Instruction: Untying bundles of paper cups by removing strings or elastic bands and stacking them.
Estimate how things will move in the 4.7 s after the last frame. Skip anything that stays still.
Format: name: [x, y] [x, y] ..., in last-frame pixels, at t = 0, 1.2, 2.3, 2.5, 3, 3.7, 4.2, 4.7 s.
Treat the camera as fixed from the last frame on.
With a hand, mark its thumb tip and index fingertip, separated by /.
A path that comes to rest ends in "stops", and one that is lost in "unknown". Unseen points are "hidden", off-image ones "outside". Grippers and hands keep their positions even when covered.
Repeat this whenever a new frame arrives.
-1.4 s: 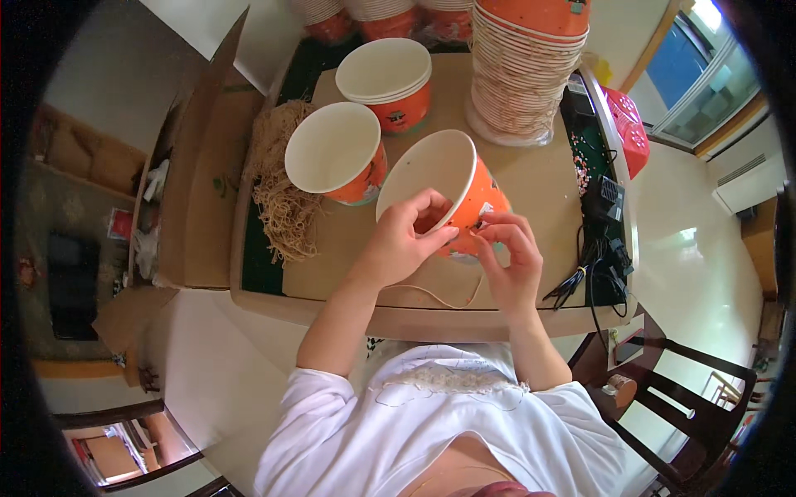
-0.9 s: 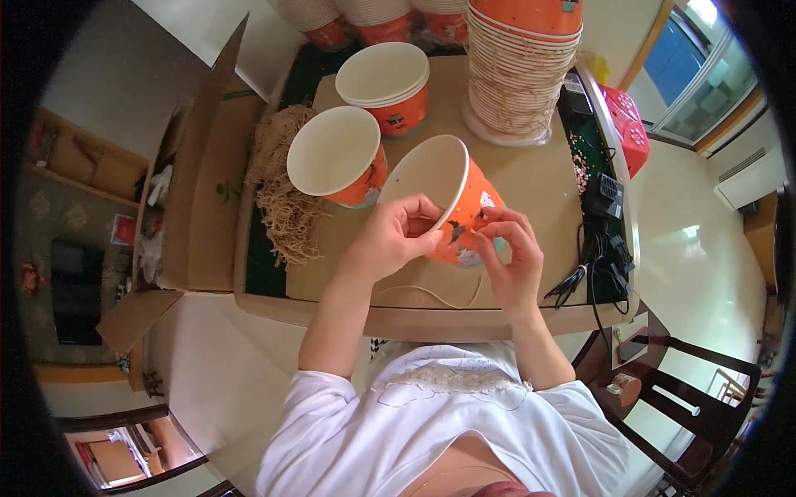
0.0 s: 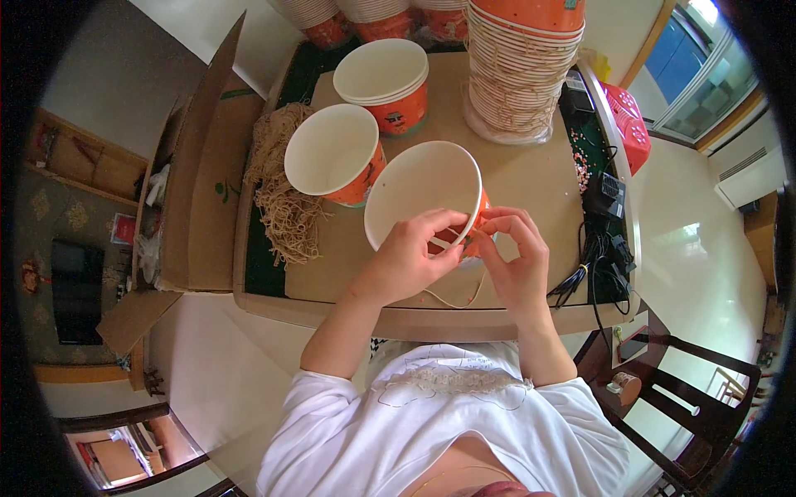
orange paper cup with white interior: [428, 199] [440, 215] stops
piece of tan string: [448, 302] [463, 279] [456, 260] [453, 260] [444, 258] [445, 257] [447, 252] [451, 251]
left hand: [462, 247]/[472, 224] [459, 241]/[464, 242] [416, 277]/[415, 267] [420, 281]/[412, 278] [441, 244]/[437, 244] [432, 255]/[436, 251] [442, 242]/[440, 238] [434, 244]/[436, 223]
right hand: [480, 237]/[487, 228] [434, 319]/[425, 310] [463, 243]/[464, 236] [462, 242]/[465, 236] [457, 250]/[461, 243] [464, 244]/[465, 239] [464, 247]/[466, 242] [468, 233]/[472, 228]

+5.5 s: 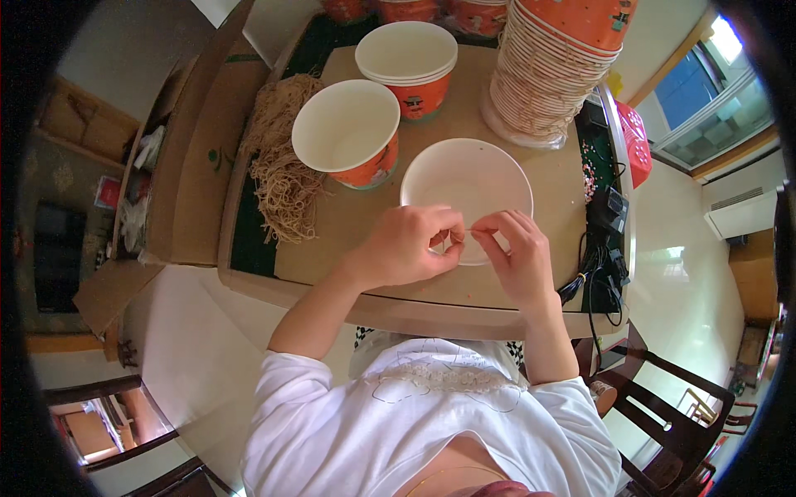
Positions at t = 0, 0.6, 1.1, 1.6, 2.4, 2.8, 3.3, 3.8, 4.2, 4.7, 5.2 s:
orange paper cup with white interior: [466, 199] [465, 197] [468, 196] [462, 192] [457, 189] stops
piece of tan string: [466, 231] [459, 221] [462, 235] [464, 229] [457, 237] [454, 237] [449, 233] [441, 235] [451, 232] stops
left hand: [457, 248]/[451, 238] [436, 244]/[437, 241] [457, 255]/[452, 253] [457, 227]/[459, 235] [448, 239]/[454, 233] [451, 232]/[454, 230] [443, 227]/[443, 227] [446, 240]/[446, 221] [438, 236]/[438, 227] stops
right hand: [478, 234]/[484, 229] [475, 217]/[479, 213] [472, 239]/[479, 234] [467, 238]/[476, 236] [466, 243]/[474, 238] [466, 240]/[475, 238] [457, 245]/[468, 228] [455, 244]/[459, 236] [456, 239]/[463, 236] [454, 242]/[462, 235] [461, 240]/[465, 232]

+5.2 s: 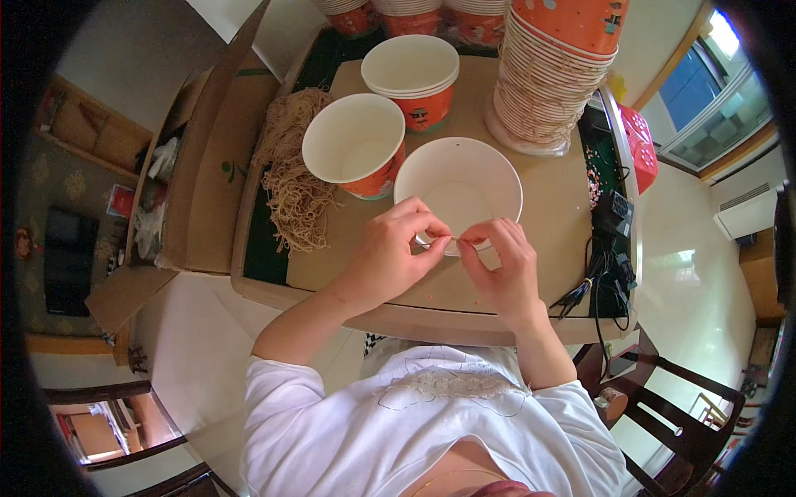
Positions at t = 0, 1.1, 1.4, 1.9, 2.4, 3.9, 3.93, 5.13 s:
left hand: [445, 241]/[445, 235] [444, 245]/[444, 234] [444, 244]/[447, 234] [442, 248]/[444, 236] [434, 252]/[430, 240] [443, 239]/[442, 231] [443, 239]/[442, 231] [440, 231]/[438, 225]

